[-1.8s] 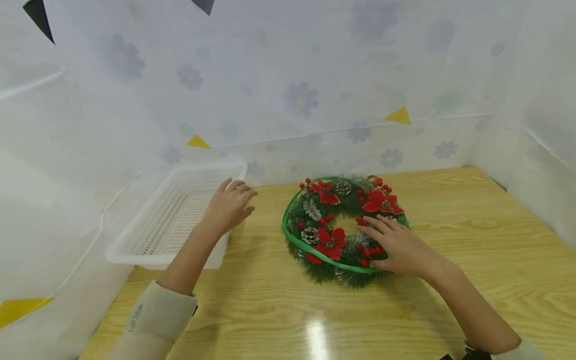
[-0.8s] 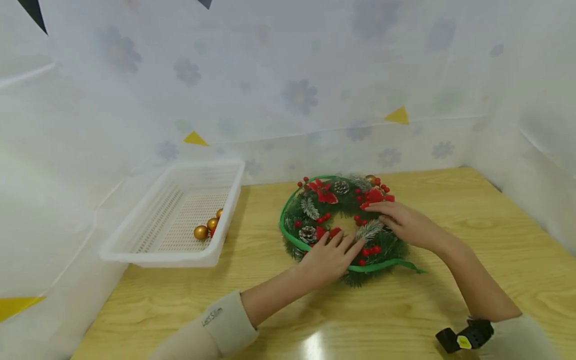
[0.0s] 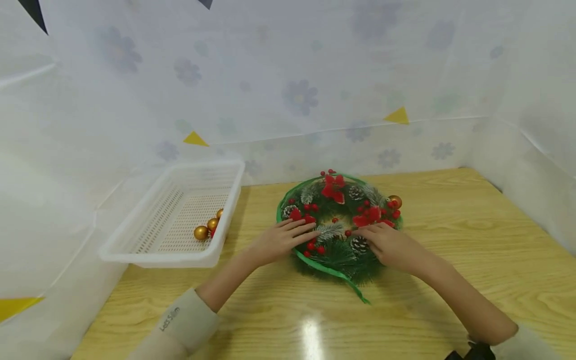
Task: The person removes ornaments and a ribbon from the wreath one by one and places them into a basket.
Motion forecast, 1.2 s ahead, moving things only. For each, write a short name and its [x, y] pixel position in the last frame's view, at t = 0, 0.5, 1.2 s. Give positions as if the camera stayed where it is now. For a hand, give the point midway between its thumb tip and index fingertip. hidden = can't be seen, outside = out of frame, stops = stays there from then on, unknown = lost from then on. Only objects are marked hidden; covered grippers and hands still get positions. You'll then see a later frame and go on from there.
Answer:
left hand: [309, 239] [302, 233] [370, 250]
right hand: [363, 238] [359, 232] [371, 197]

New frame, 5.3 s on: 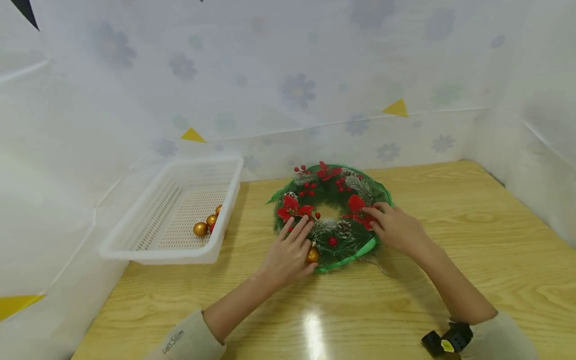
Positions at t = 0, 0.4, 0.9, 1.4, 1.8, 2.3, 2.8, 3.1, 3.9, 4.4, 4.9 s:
gold ball ornament: [311, 255] [313, 246] [323, 240] [303, 220] [261, 198] [213, 191] [200, 204] [204, 211] stops
left hand: [313, 255] [316, 245] [324, 238] [303, 217] [261, 198] [215, 193] [201, 206] [205, 213] [206, 211] [235, 193] [326, 226]

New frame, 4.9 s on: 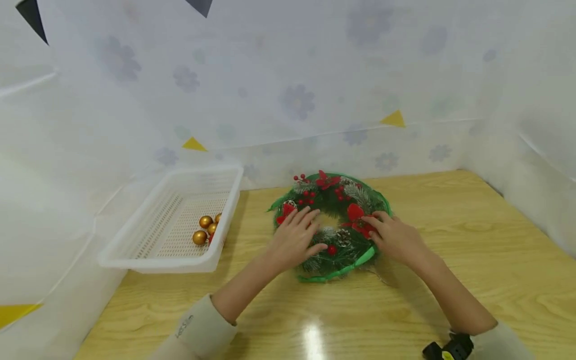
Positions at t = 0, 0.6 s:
left hand: [325, 234] [345, 251]
right hand: [369, 227] [362, 203]

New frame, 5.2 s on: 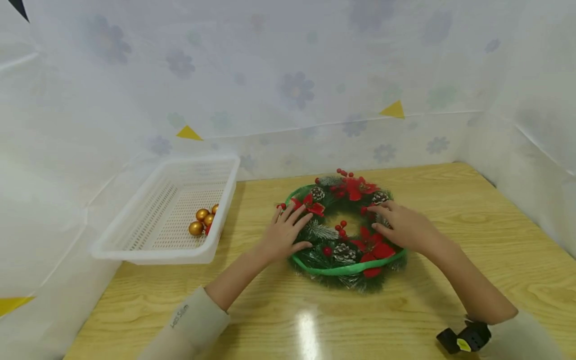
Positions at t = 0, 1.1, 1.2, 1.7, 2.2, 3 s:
green ribbon: [289, 200] [284, 216] [284, 214] [279, 208] [267, 189] [242, 162]
left hand: [315, 229] [286, 206] [285, 208] [281, 205] [266, 188] [242, 161]

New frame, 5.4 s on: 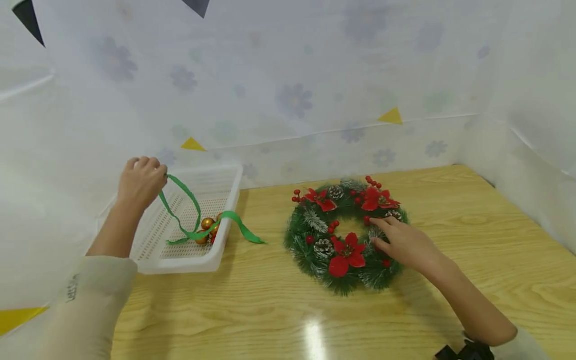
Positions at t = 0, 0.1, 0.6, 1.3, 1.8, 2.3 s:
green ribbon: [182, 202] [197, 213] [216, 221] [209, 229] [206, 229] [215, 217]
left hand: [163, 174] [179, 190] [225, 204] [246, 223] [244, 215] [226, 198]

